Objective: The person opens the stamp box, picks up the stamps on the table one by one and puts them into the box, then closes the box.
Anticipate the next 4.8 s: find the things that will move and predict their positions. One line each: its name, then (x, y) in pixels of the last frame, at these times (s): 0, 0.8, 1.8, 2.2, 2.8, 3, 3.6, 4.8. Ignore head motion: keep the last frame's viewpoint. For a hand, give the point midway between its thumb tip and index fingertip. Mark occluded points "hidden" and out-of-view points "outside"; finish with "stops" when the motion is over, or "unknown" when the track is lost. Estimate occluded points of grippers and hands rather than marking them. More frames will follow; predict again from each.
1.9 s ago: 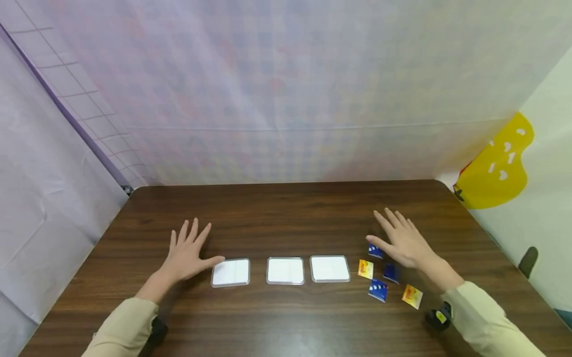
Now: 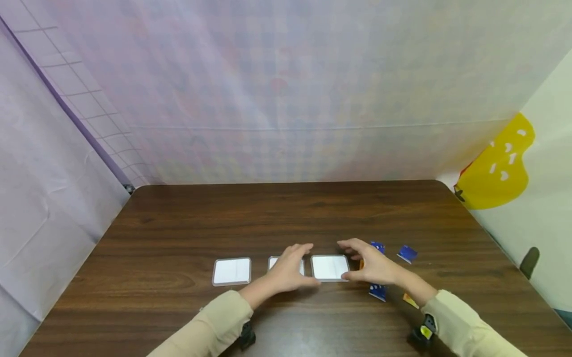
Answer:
clear plastic box lid: (330, 268) (331, 268) (331, 268) (334, 261) (331, 242) stops
left hand: (324, 260) (324, 267) (322, 268) (322, 268) (322, 268) (322, 268) (322, 267) (288, 262)
right hand: (346, 257) (347, 266) (349, 268) (352, 258) (348, 241) (346, 240) (343, 238) (330, 246)

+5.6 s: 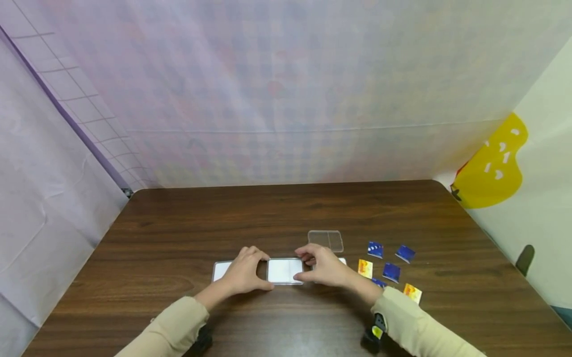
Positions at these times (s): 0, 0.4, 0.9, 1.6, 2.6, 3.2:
clear plastic box lid: (285, 272) (283, 271) (281, 271) (283, 270) (281, 248) (275, 240)
right hand: (303, 263) (302, 266) (303, 270) (303, 270) (305, 250) (298, 239)

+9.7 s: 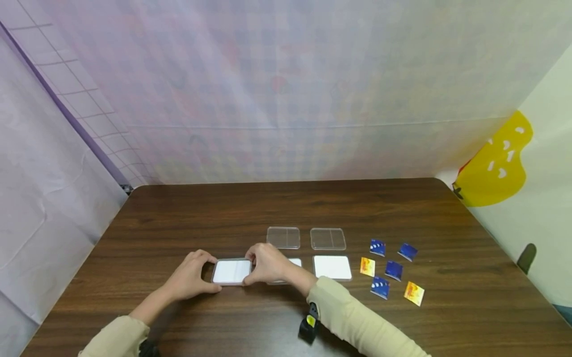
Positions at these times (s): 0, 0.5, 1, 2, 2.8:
clear plastic box lid: (232, 272) (233, 268) (238, 248) (237, 240) (237, 240)
right hand: (255, 269) (257, 265) (259, 246) (257, 237) (259, 233)

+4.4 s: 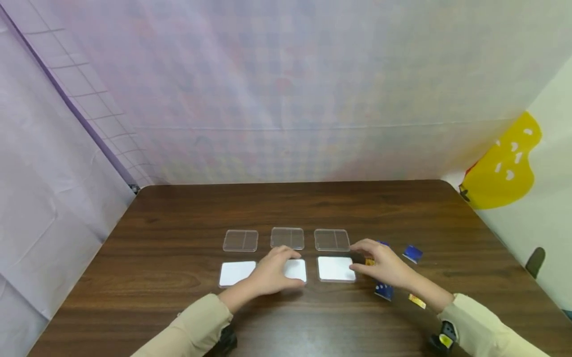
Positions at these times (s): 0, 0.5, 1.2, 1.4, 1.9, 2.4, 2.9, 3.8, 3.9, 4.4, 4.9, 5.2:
yellow and orange stamp: (370, 262) (370, 262) (371, 268) (371, 268) (371, 268) (370, 264) (357, 261) (326, 269) stops
left hand: (311, 267) (325, 266) (328, 266) (329, 266) (328, 268) stops
right hand: (355, 255) (377, 263) (380, 267) (381, 267) (381, 259) (380, 254) (368, 251) (338, 258) stops

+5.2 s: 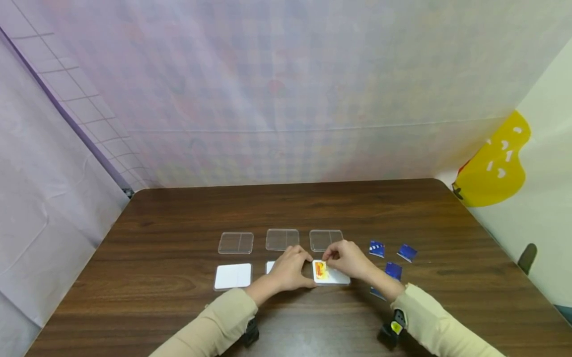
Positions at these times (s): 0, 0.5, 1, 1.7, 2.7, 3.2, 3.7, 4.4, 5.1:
yellow and orange stamp: (414, 294) (414, 294) (414, 294) (414, 294) (414, 295) (416, 296) (412, 293) (376, 271) (341, 269)
right hand: (334, 259) (341, 255) (372, 254) (418, 279) (421, 292) (423, 288) (417, 281) (382, 261) (350, 259)

